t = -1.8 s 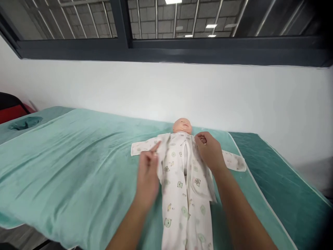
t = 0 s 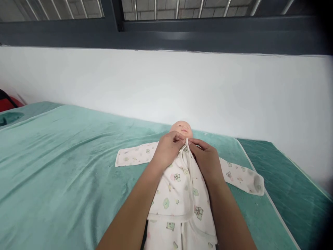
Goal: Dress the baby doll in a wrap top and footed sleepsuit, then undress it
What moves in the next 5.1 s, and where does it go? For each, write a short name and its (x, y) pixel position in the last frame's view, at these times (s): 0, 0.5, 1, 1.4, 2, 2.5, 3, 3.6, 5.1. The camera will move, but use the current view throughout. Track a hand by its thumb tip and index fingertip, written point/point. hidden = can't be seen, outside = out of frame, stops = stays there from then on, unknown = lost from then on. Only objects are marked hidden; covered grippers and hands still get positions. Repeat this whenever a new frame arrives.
left hand: (185, 140)/(186, 141) (186, 141)/(186, 140) (183, 145)/(187, 144) (185, 143)/(188, 145) (184, 141)/(183, 145) (184, 145)/(184, 142) (185, 155)/(184, 157) (188, 156)/(186, 159) (184, 159)/(182, 154)
right hand: (189, 142)/(187, 142) (184, 145)/(185, 142) (188, 144)/(187, 147) (189, 143)/(187, 148) (189, 143)/(188, 150) (190, 143)/(187, 146) (188, 161)/(196, 169) (191, 156)/(197, 166) (185, 165)/(185, 161)

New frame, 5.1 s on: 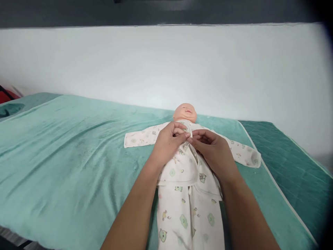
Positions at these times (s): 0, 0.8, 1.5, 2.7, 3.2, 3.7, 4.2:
left hand: (190, 133)/(187, 130) (188, 138)/(188, 133) (190, 154)/(187, 154) (196, 151)/(189, 153) (197, 150)/(191, 151) (195, 154)/(192, 152) (192, 152)/(190, 155)
right hand: (191, 137)/(190, 135) (189, 144)/(192, 138) (194, 157)/(205, 168) (195, 143)/(197, 159) (195, 141)/(197, 155) stops

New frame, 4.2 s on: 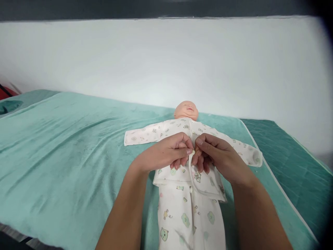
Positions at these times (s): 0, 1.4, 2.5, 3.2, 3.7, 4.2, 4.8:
white printed long-sleeve baby top: (190, 157) (191, 155) (192, 155) (187, 159) (186, 169) (186, 150) (188, 154)
left hand: (194, 150)/(192, 153) (187, 152)/(192, 147) (190, 141)/(188, 143) (156, 188)/(160, 180) (145, 189)/(150, 183) (127, 144)/(128, 131) (137, 192)/(142, 173)
right hand: (197, 140)/(198, 152) (195, 141)/(197, 153) (198, 144)/(198, 148) (189, 200)/(177, 187) (196, 208)/(182, 196) (237, 164)/(243, 153) (229, 197)/(233, 174)

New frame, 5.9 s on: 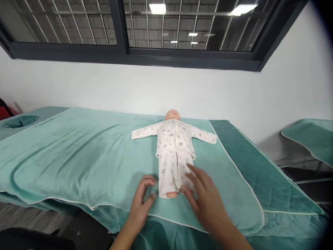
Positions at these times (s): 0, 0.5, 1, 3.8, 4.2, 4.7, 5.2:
white printed long-sleeve baby top: (174, 136) (173, 133) (173, 128) (178, 132) stops
white footed sleepsuit with teal motifs: hidden hidden hidden (185, 216) (171, 169) (178, 138) (196, 136)
left hand: (155, 187)/(155, 183) (167, 138)/(165, 133) (163, 134)/(162, 130) (175, 225)/(171, 199) (176, 177)/(166, 160) (182, 153)/(178, 142) (159, 134)/(161, 133)
right hand: (185, 184)/(185, 174) (188, 135)/(185, 142) (187, 138)/(188, 139) (194, 219)/(193, 198) (178, 202)/(192, 168) (188, 152)/(195, 136) unknown

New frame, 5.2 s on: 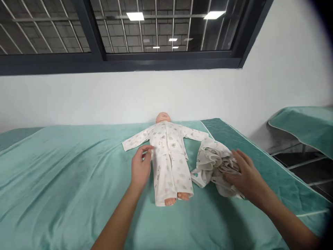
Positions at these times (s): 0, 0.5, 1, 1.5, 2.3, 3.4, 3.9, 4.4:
white footed sleepsuit with teal motifs: (188, 147) (199, 140) stops
left hand: (151, 150)/(153, 148) (162, 123)/(165, 121) (162, 123)/(166, 122) (161, 124)/(166, 122) (164, 127)/(167, 125) (167, 130)/(171, 127) (160, 129)/(163, 128) (166, 138)/(169, 136)

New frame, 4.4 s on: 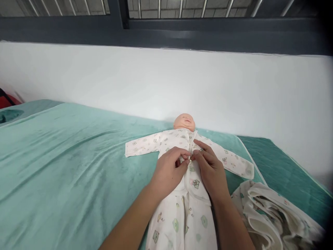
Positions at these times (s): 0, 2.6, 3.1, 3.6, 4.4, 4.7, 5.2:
white printed long-sleeve baby top: (188, 165) (204, 149) (202, 144) (207, 149) (152, 163) stops
left hand: (186, 160)/(191, 159) (165, 139)/(167, 135) (159, 136)/(163, 133) (152, 137)/(163, 131) (152, 141)/(158, 137) (152, 143)/(156, 136) (149, 143)/(153, 140)
right hand: (196, 152)/(191, 159) (209, 150)/(211, 144) (202, 147)/(203, 147) (217, 152)/(216, 141) (205, 144)/(201, 134) (161, 139)/(158, 136) (167, 138)/(163, 137)

